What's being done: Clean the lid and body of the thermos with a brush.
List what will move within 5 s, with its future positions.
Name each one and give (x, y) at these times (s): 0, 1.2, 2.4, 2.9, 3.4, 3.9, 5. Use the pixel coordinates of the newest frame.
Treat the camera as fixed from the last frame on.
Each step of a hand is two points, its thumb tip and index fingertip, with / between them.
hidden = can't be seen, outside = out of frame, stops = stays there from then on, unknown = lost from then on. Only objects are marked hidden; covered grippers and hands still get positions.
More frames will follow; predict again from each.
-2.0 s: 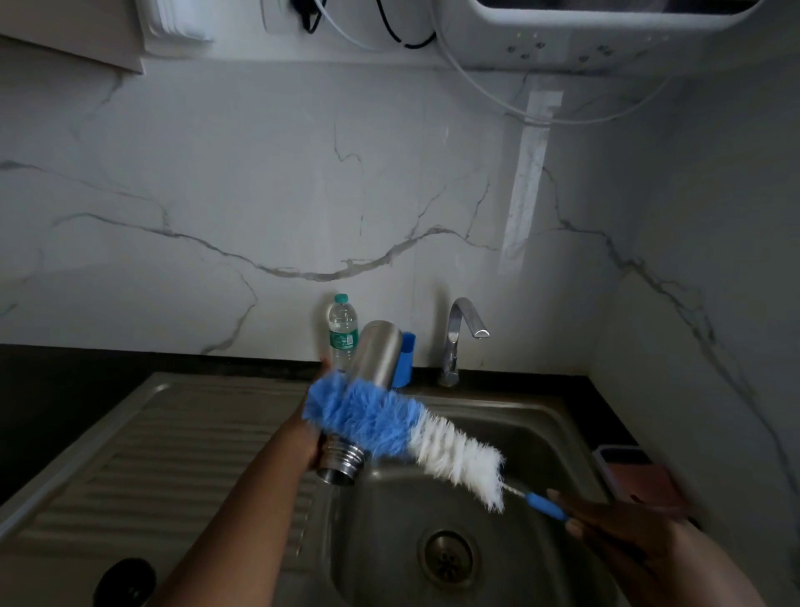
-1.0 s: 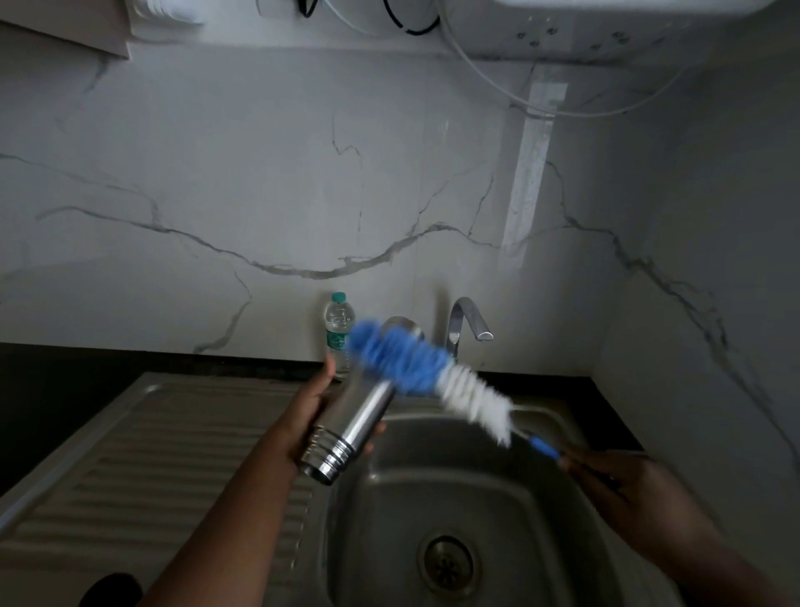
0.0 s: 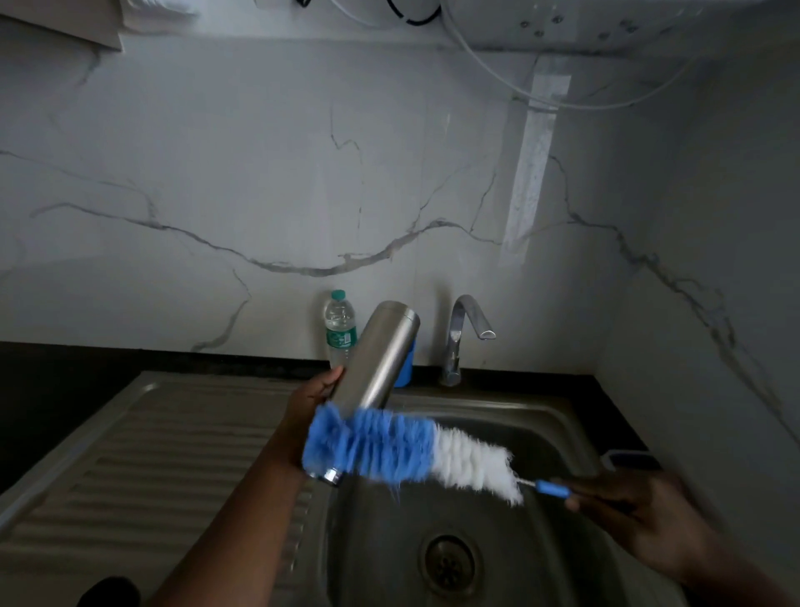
stainless steel thermos body: (365, 388) (378, 391) (372, 408) (362, 391) (349, 401) (365, 407) (376, 424)
blue and white bottle brush: (472, 462) (478, 461) (492, 400) (492, 452) (493, 425) (507, 390) (524, 372)
left hand: (348, 369)/(359, 380) (366, 368)/(378, 382) (343, 357)/(394, 397) (356, 374)/(395, 388) (347, 355)/(390, 385) (354, 361)/(400, 395) (393, 387)/(392, 389)
right hand: (582, 493)/(565, 470) (578, 495)/(559, 468) (599, 476)/(578, 451) (597, 491)/(579, 467) (599, 487)/(584, 460) (614, 480)/(599, 454) (598, 481)/(593, 473)

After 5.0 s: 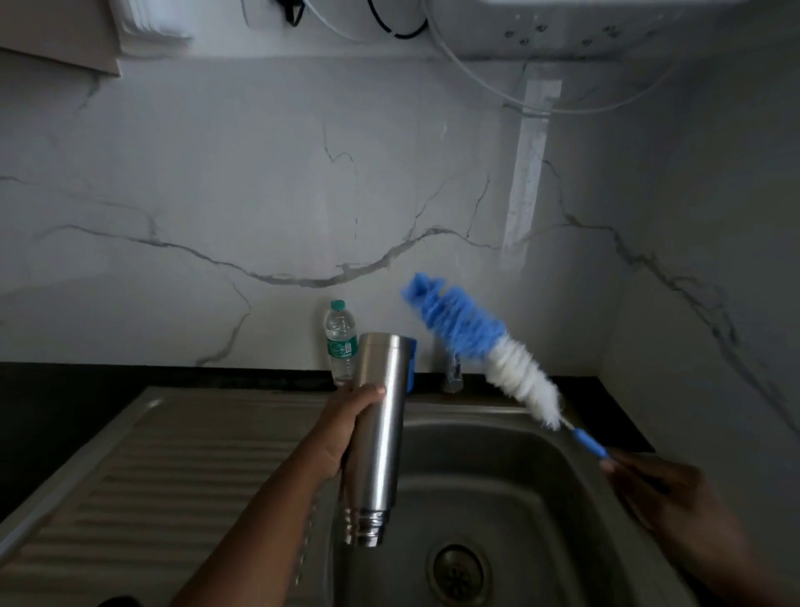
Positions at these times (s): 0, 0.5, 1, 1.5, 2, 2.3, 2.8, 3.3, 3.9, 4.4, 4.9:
stainless steel thermos body: (376, 434) (370, 398) (366, 394) (376, 388) (386, 385) (384, 385) (376, 386) (361, 381) (327, 384) (77, 443) outside
blue and white bottle brush: (521, 377) (506, 403) (495, 409) (504, 399) (518, 395) (515, 399) (514, 408) (505, 407) (451, 387) (226, 374) (74, 455)
left hand: (391, 397)/(391, 398) (391, 427)/(366, 370) (390, 418)/(367, 365) (397, 415)/(371, 362) (403, 417)/(378, 361) (402, 415)/(379, 364) (399, 415)/(374, 361) (387, 405)/(359, 358) (354, 412)/(318, 361) (128, 437)/(49, 401) outside
right hand: (600, 485)/(594, 477) (618, 447)/(605, 441) (603, 461)/(595, 462) (601, 466)/(590, 461) (608, 462)/(609, 460) (607, 473)/(606, 462) (642, 486)/(611, 463) (606, 486)/(598, 473) (544, 424)/(538, 438) (319, 422)/(310, 425) (176, 476)/(159, 479)

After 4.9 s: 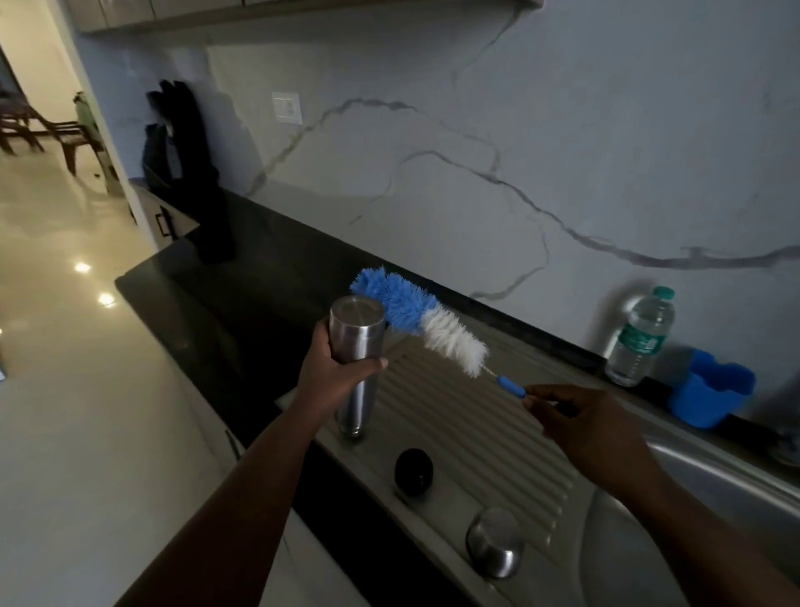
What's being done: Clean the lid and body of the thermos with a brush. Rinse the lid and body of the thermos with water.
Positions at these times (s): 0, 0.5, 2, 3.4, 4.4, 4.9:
blue and white bottle brush: (454, 339) (460, 340) (798, 334) (765, 341) stops
steel thermos cup lid: (495, 542) (495, 542) hidden hidden (511, 546) (723, 483)
left hand: (385, 366)/(347, 318) (392, 371)/(352, 322) (696, 414)/(669, 357) (693, 416)/(668, 339) (524, 580)/(498, 520) (756, 517)/(713, 461)
right hand: (524, 397)/(520, 394) (524, 391)/(518, 388) outside outside (684, 521)/(669, 447) outside

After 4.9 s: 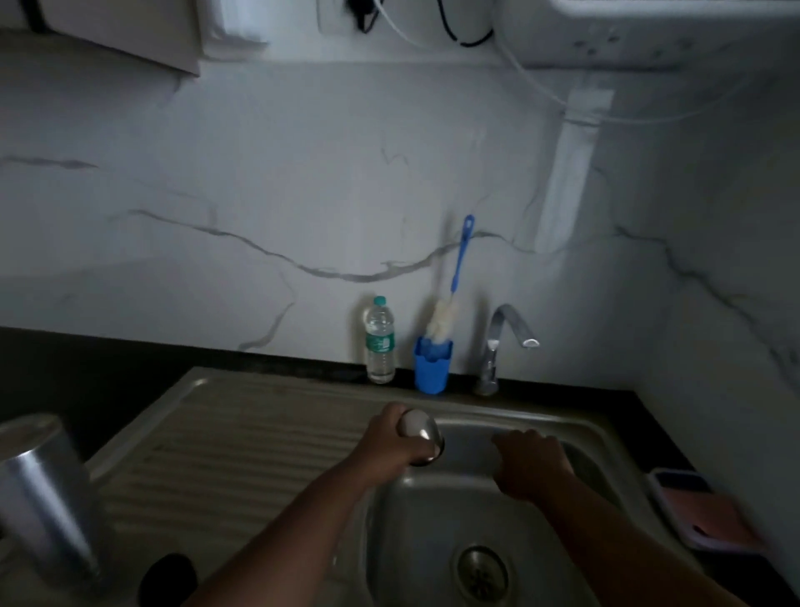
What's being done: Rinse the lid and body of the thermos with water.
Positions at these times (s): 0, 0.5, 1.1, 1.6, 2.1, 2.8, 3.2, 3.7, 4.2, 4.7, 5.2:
steel thermos cup lid: (421, 436) (497, 412) (501, 423) (509, 437) (500, 437) (511, 437) (502, 433) (502, 454) (510, 440) (513, 448) (504, 448)
left hand: (440, 451)/(420, 420) (506, 411)/(498, 417) (500, 413)/(507, 430) (505, 425)/(515, 432) (505, 422)/(515, 429) (498, 416)/(519, 433) (492, 422)/(513, 434) (495, 431)/(517, 458) (504, 427)/(511, 437) (507, 421)/(515, 443) (505, 432)/(510, 437)
right hand: (496, 469)/(491, 436) (535, 420)/(528, 406) (479, 382)/(481, 384) (522, 383)/(515, 384) (511, 423)/(500, 414) (517, 432)/(508, 427) (504, 432)/(490, 434) (503, 489)/(491, 466) (500, 456)/(486, 430) (501, 459)/(515, 430) (504, 431)/(493, 435)

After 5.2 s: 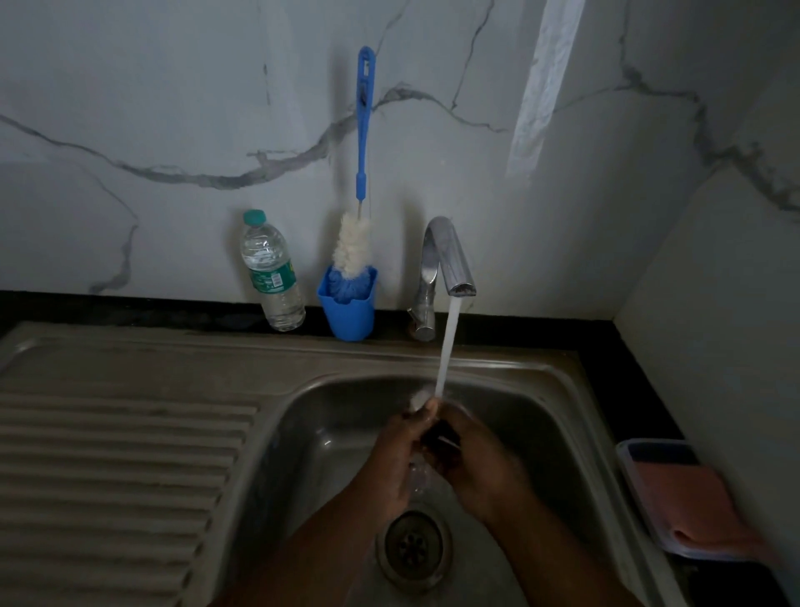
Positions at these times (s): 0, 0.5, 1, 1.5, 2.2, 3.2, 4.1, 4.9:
steel thermos cup lid: (435, 426) (432, 420) (434, 414) (428, 416) (428, 412) (450, 425) (406, 417) outside
left hand: (435, 407)/(447, 407) (459, 433)/(442, 408) (437, 427)/(443, 402) (444, 407)/(450, 406) (456, 427)/(432, 399) (481, 457)/(436, 375) (377, 521)/(335, 425) outside
right hand: (435, 405)/(423, 406) (467, 412)/(448, 423) (425, 424)/(443, 379) (416, 441)/(427, 380) (441, 404)/(425, 404) (441, 415)/(453, 404) (386, 446)/(416, 391) outside

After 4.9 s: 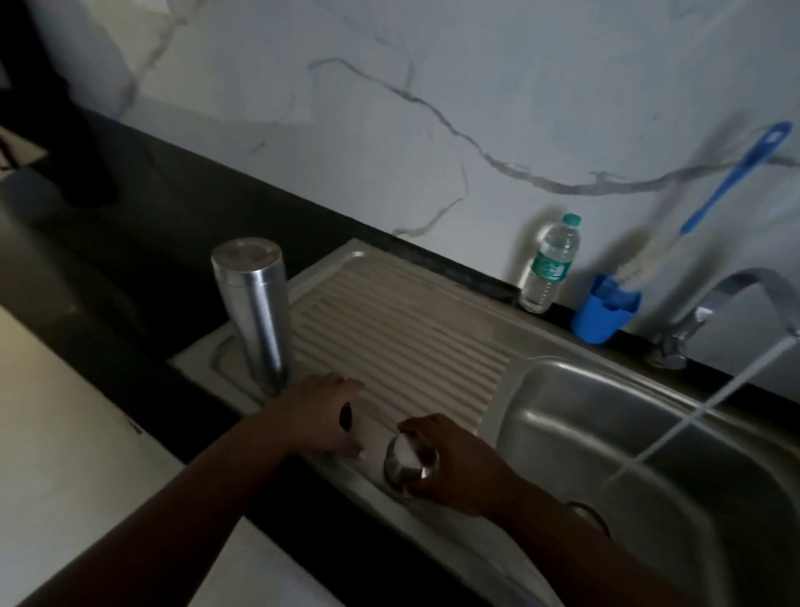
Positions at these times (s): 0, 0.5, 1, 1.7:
black thermos stopper: (344, 415) (358, 396) (572, 378) (699, 431)
left hand: (365, 451)/(364, 378) (378, 426)/(364, 378) (590, 381)/(564, 357) (674, 411)/(698, 429)
right hand: (398, 487)/(396, 420) (387, 475)/(404, 400) (597, 444)/(596, 439) (705, 435)/(702, 411)

